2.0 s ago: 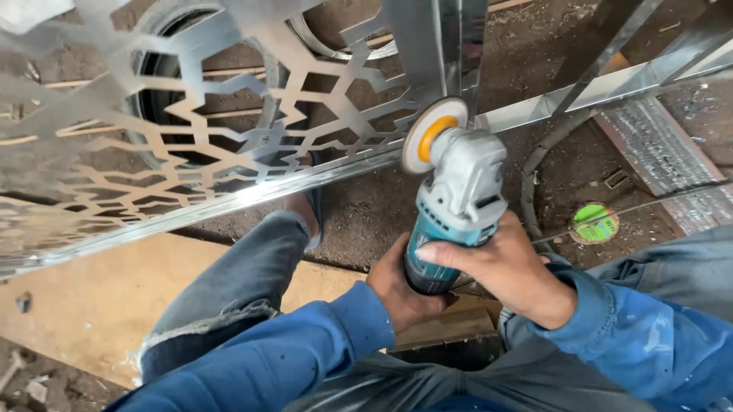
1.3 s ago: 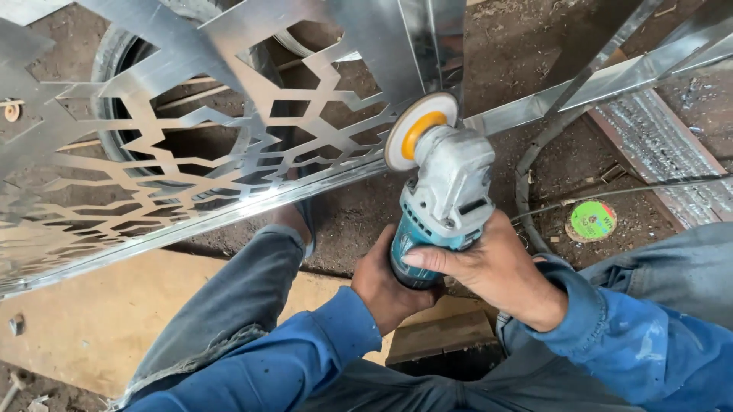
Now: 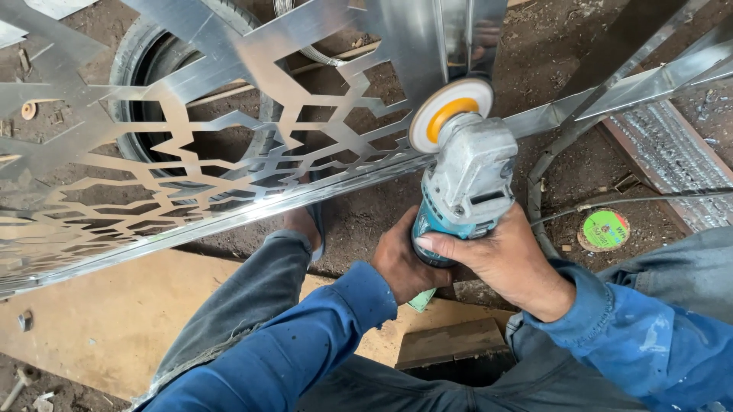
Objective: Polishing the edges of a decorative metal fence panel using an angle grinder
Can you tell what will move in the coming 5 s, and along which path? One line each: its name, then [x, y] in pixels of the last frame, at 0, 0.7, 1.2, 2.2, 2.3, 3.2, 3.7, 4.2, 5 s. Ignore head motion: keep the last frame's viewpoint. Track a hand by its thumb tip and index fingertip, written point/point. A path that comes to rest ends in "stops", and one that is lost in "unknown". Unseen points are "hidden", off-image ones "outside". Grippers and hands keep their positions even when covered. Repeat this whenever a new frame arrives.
teal and silver angle grinder: [463, 189] [467, 190] [474, 188] stops
left hand: [460, 272]/[436, 208] [457, 279]/[443, 214] [457, 275]/[444, 212] [466, 277]/[453, 214] [465, 273]/[453, 211] [474, 273]/[462, 213] [475, 276]/[462, 217] [473, 280]/[460, 221] [478, 293]/[468, 235]
right hand: [423, 242]/[432, 196] [429, 241]/[436, 198] [433, 237]/[443, 190] [437, 237]/[445, 188] [434, 238]/[448, 184] [437, 238]/[448, 189] [436, 241]/[444, 192] [437, 240]/[441, 192] [441, 237]/[442, 192]

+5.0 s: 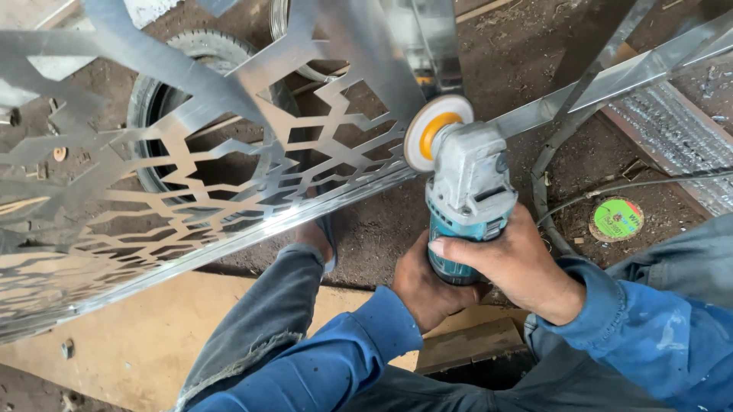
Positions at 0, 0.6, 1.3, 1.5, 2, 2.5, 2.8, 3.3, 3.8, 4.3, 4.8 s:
teal and silver angle grinder: [466, 196] [460, 191] [463, 195] [466, 184] [469, 188] [471, 191] [470, 191] [457, 199] [458, 201] [455, 201] [452, 200]
left hand: [480, 295]/[467, 238] [480, 295]/[466, 239] [484, 285]/[463, 232] [480, 271]/[456, 222] [477, 273]/[450, 226] [483, 274]/[454, 230] [480, 280]/[450, 236] [477, 294]/[439, 251] [485, 307]/[428, 249] [464, 297]/[422, 247] [462, 299]/[418, 249]
right hand: [436, 243]/[435, 199] [422, 246]/[431, 201] [421, 247]/[437, 198] [425, 240]/[437, 186] [433, 239]/[443, 192] [436, 241]/[444, 193] [436, 246]/[441, 193] [436, 255]/[427, 206] [448, 253]/[422, 215] [438, 246]/[422, 205] [439, 249]/[426, 202]

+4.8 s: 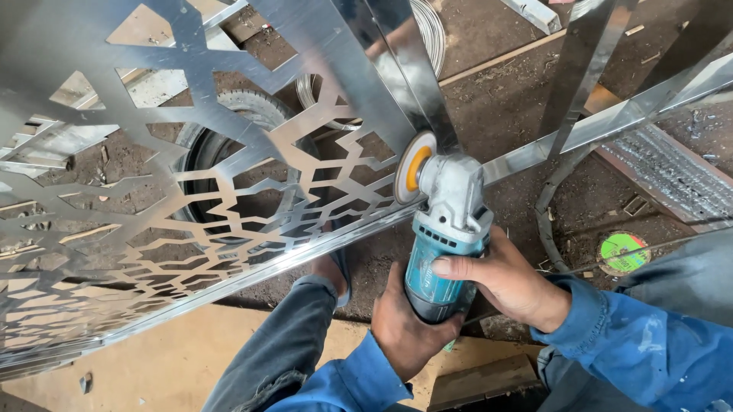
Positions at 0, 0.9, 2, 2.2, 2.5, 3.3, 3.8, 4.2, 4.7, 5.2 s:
left hand: [461, 314]/[422, 269] [464, 318]/[430, 271] [465, 318]/[432, 274] [461, 312]/[424, 273] [470, 321]/[425, 269] [476, 325]/[431, 276] [467, 319]/[429, 273] [464, 315]/[424, 270] [460, 311]/[427, 265] [455, 310]/[426, 264]

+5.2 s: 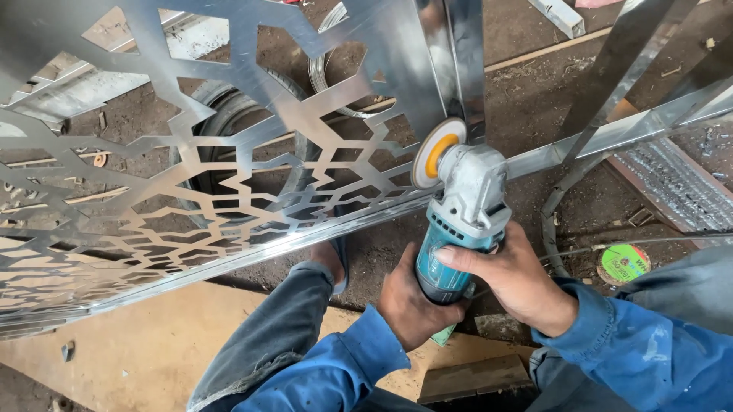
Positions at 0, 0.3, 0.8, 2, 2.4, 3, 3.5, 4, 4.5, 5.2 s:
left hand: [465, 303]/[436, 255] [464, 302]/[438, 258] [462, 308]/[443, 260] [465, 306]/[440, 260] [465, 305]/[438, 260] [468, 297]/[431, 252] [468, 301]/[434, 261] [468, 300]/[429, 255] [465, 300]/[434, 255] [483, 309]/[433, 259]

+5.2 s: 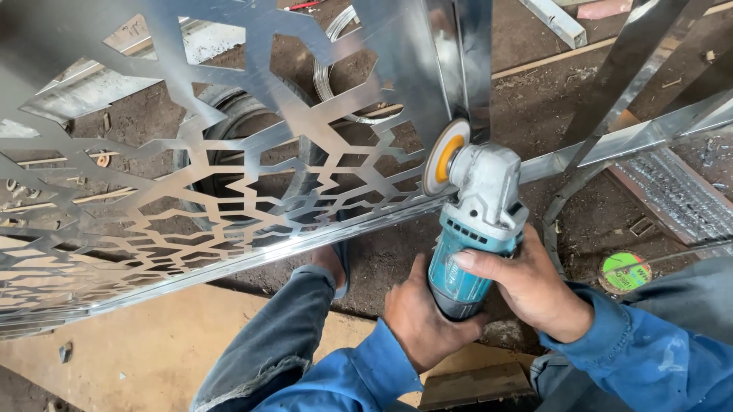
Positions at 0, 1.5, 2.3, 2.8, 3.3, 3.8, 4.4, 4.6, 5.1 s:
left hand: [486, 314]/[436, 264] [477, 319]/[437, 269] [474, 309]/[445, 265] [469, 318]/[448, 265] [468, 317]/[450, 266] [481, 315]/[458, 269] stops
right hand: [459, 257]/[453, 222] [462, 257]/[453, 231] [446, 259]/[445, 219] [445, 260]/[444, 223] [441, 261]/[441, 224] [433, 255]/[444, 224] [427, 267]/[440, 224] [429, 265]/[441, 225] [449, 265]/[450, 229]

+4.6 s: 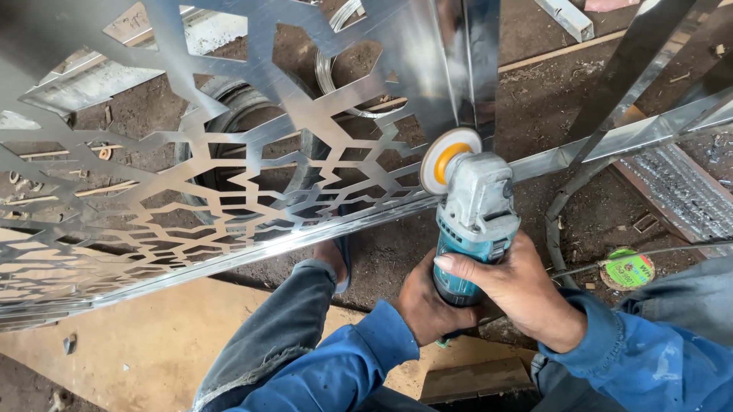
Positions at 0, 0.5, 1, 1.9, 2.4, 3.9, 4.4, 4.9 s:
left hand: [479, 309]/[458, 260] [480, 310]/[458, 261] [479, 312]/[456, 266] [484, 306]/[447, 254] [481, 304]/[442, 248] [484, 310]/[457, 256] [479, 312]/[457, 260] [479, 304]/[435, 245]
right hand: [432, 259]/[445, 220] [453, 260]/[454, 223] [454, 260]/[455, 227] [463, 259]/[450, 226] [457, 257]/[446, 220] [448, 257]/[446, 218] [448, 255]/[448, 222] [458, 254]/[446, 214]

